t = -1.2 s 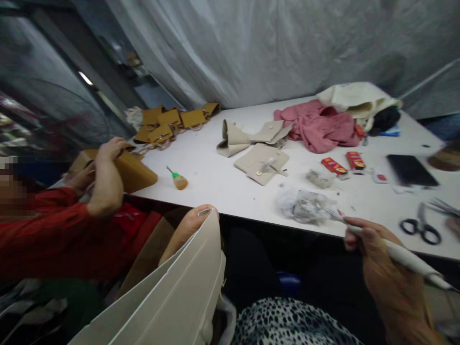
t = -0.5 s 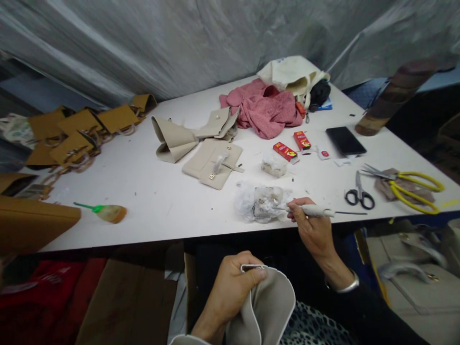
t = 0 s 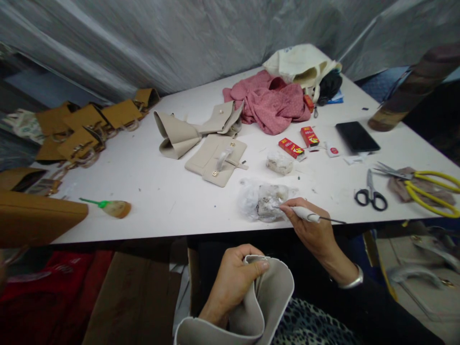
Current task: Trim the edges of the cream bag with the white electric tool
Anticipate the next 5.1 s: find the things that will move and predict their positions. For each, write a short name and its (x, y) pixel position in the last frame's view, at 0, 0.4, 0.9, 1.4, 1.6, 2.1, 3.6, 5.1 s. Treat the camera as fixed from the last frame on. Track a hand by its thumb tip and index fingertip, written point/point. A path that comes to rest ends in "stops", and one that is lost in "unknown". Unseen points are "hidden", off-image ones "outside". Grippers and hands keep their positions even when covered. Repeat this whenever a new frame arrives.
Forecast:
white pen-shaped tool: (305, 214) (320, 222) (315, 248) (303, 253) (311, 256) (313, 213) (295, 246) (314, 317)
cream leather bag: (252, 309) (239, 329) (240, 340) outside (242, 336) (225, 331) outside outside
left hand: (270, 264)/(265, 265) (270, 271)/(268, 269) (273, 278)/(271, 275) (276, 285)/(273, 289) (267, 276)/(262, 280) (247, 264)/(241, 267) (261, 281)/(256, 278) (265, 324)/(254, 309)
right hand: (281, 209)/(282, 210) (287, 215)/(286, 218) (286, 247)/(284, 257) (275, 258)/(284, 274) (284, 248)/(281, 261) (290, 207)/(287, 210) (269, 254)/(271, 262) (278, 295)/(275, 295)

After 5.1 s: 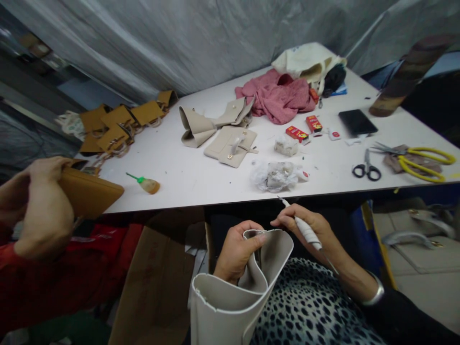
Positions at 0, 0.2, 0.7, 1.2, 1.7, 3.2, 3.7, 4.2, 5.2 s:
white pen-shaped tool: (305, 230) (295, 238) (295, 252) outside hidden hidden (268, 151) (208, 144) (165, 108)
cream leather bag: (237, 292) (235, 302) (247, 321) (341, 291) outside hidden hidden hidden hidden
cream leather bag: (231, 146) (231, 146) (231, 146) (231, 146) (231, 146) (231, 146) (231, 146) (230, 151) (165, 148)
left hand: (271, 236)/(263, 236) (271, 244)/(262, 240) (278, 262)/(267, 244) (282, 237)/(285, 218) (280, 236)/(281, 223) (233, 219)/(236, 224) (188, 180)/(193, 186) (191, 181)/(196, 187) (146, 188)/(161, 185)
right hand: (280, 217)/(279, 223) (268, 234)/(274, 239) (267, 253)/(274, 255) (452, 286)/(427, 284) unknown

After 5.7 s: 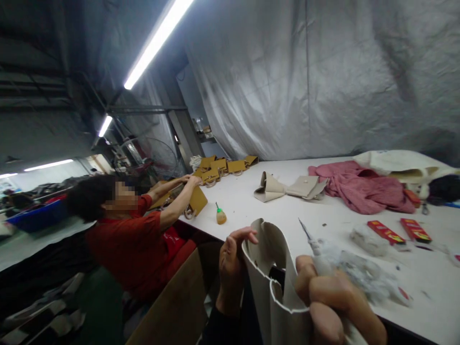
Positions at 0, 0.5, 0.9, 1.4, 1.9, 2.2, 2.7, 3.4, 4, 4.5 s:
white pen-shaped tool: (325, 268) outside (327, 337) (323, 339) outside outside (339, 344) (435, 315) (407, 284) (384, 273)
cream leather bag: (275, 287) outside outside outside outside outside outside outside outside outside
left hand: (228, 237)/(248, 234) (146, 342)/outside outside outside (148, 340)/(193, 335) (287, 313)/(300, 324) outside/(306, 336) (322, 309)/(320, 322) (334, 306)/(331, 313) (336, 311)/(332, 317)
right hand: (309, 301)/(306, 310) (323, 322)/(332, 327) outside/(299, 307) (297, 337)/(308, 318) outside (301, 326)/(310, 336) (307, 321)/(317, 341) (394, 281)/(391, 283) (374, 267)/(373, 270) (361, 263)/(366, 270)

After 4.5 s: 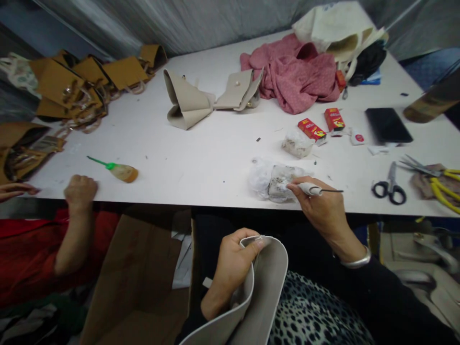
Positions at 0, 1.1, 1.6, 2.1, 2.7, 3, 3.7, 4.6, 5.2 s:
white pen-shaped tool: (309, 189) (308, 231) (353, 200) (318, 188) (324, 195) (276, 213) (272, 215) (291, 266) (336, 252)
cream leather bag: (252, 295) (266, 304) (257, 285) (238, 278) (229, 304) (235, 308) (233, 311) (239, 322) (244, 333)
left hand: (264, 241)/(261, 243) (273, 256)/(273, 261) (260, 243)/(256, 249) (241, 236)/(234, 239) (236, 245)/(230, 245) (243, 252)/(238, 252) (246, 252)/(241, 251) (249, 254)/(243, 252) (263, 263)/(254, 259)
right hand: (290, 187)/(293, 188) (283, 235)/(284, 247) (321, 192)/(311, 198) (299, 184)/(296, 186) (294, 195)/(287, 201) (255, 221)/(254, 234) (250, 225)/(252, 235) (261, 266)/(259, 265) (303, 236)/(286, 226)

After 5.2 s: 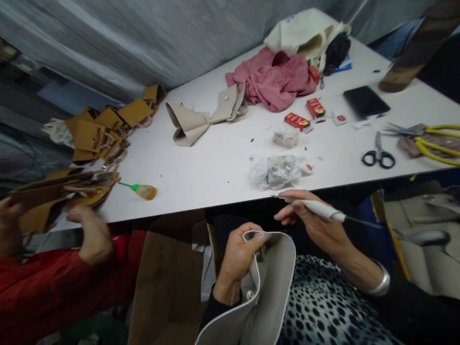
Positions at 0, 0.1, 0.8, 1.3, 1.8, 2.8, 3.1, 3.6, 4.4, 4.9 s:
white pen-shaped tool: (320, 209) (308, 225) (302, 247) (295, 254) (286, 257) (282, 246) (284, 243) (293, 239) (231, 304) (240, 289)
cream leather bag: (260, 292) (262, 293) (269, 307) (260, 321) (242, 320) (239, 269) (243, 265) (230, 273) outside outside
left hand: (268, 236)/(262, 236) (270, 236)/(264, 237) (290, 250)/(278, 231) (282, 260)/(274, 230) (244, 257)/(240, 237) (233, 329)/(237, 323) (238, 324)/(243, 319) (200, 312)/(203, 328) outside/(158, 342) outside
right hand: (291, 202)/(280, 199) (282, 215)/(279, 214) (276, 246)/(280, 239) (273, 249)/(276, 251) (265, 251)/(271, 253) (265, 244)/(269, 246) (269, 241)/(270, 242) (277, 235)/(277, 239) (200, 333)/(203, 290) (215, 294)/(216, 293)

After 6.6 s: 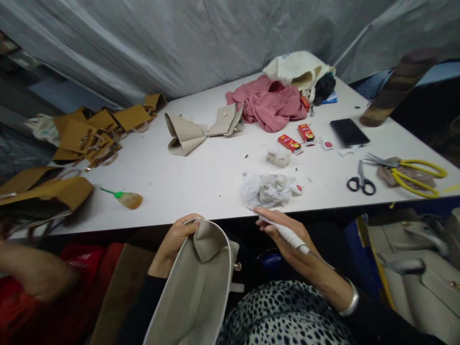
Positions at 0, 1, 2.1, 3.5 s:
white pen-shaped tool: (289, 236) (289, 193) (296, 220) (279, 180)
cream leather bag: (198, 286) (259, 269) (262, 282) (237, 284)
left hand: (207, 223)/(207, 226) (267, 231)/(267, 233) (271, 241)/(272, 243) (234, 227)/(230, 230)
right hand: (265, 226)/(256, 213) (272, 190)/(276, 194) (277, 220)/(278, 231) (268, 183)/(277, 189)

